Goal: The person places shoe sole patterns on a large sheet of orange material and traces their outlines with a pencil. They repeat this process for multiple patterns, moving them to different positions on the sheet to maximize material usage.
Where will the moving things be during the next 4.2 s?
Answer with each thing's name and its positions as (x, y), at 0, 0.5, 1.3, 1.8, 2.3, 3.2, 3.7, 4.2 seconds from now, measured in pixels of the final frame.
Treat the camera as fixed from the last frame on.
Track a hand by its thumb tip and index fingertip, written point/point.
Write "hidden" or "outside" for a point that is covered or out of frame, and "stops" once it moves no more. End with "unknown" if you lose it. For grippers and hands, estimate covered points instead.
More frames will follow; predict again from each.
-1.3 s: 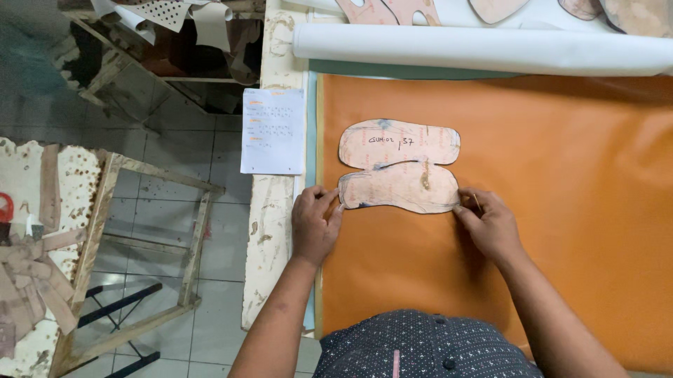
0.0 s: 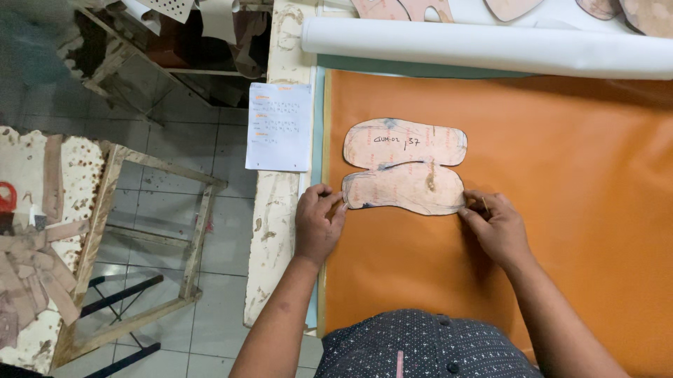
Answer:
left hand: (343, 208)/(339, 194) (345, 208)/(341, 197) (430, 235)/(420, 202) (445, 244)/(421, 201) (448, 241)/(433, 212) (445, 236)/(442, 204) (446, 246)/(427, 203) (443, 243)/(423, 200)
right hand: (464, 211)/(468, 194) (464, 211)/(468, 194) (465, 209)/(470, 194) (392, 190)/(393, 184) (391, 204)/(392, 199) (349, 182)/(351, 178) (361, 164)/(363, 163) (377, 118)/(379, 115)

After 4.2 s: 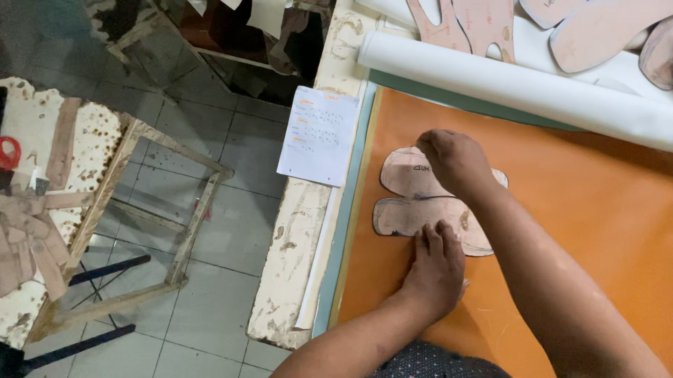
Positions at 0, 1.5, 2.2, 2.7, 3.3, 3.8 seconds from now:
pink double shoe sole pattern: (437, 200) (439, 198) (440, 199) (441, 198) (442, 198) (463, 218)
thin tracing pencil: hidden (487, 255) (485, 210) (443, 200) (509, 231) (479, 285)
left hand: (463, 281)/(450, 235) (458, 197)/(452, 206) (434, 237)/(443, 228) (431, 242)/(440, 230) (432, 253)/(441, 226) (446, 265)/(451, 231)
right hand: (421, 146)/(423, 142) (482, 265)/(484, 259) (480, 216)/(476, 213) (443, 203)/(440, 199) (502, 230)/(500, 228) (473, 291)/(461, 271)

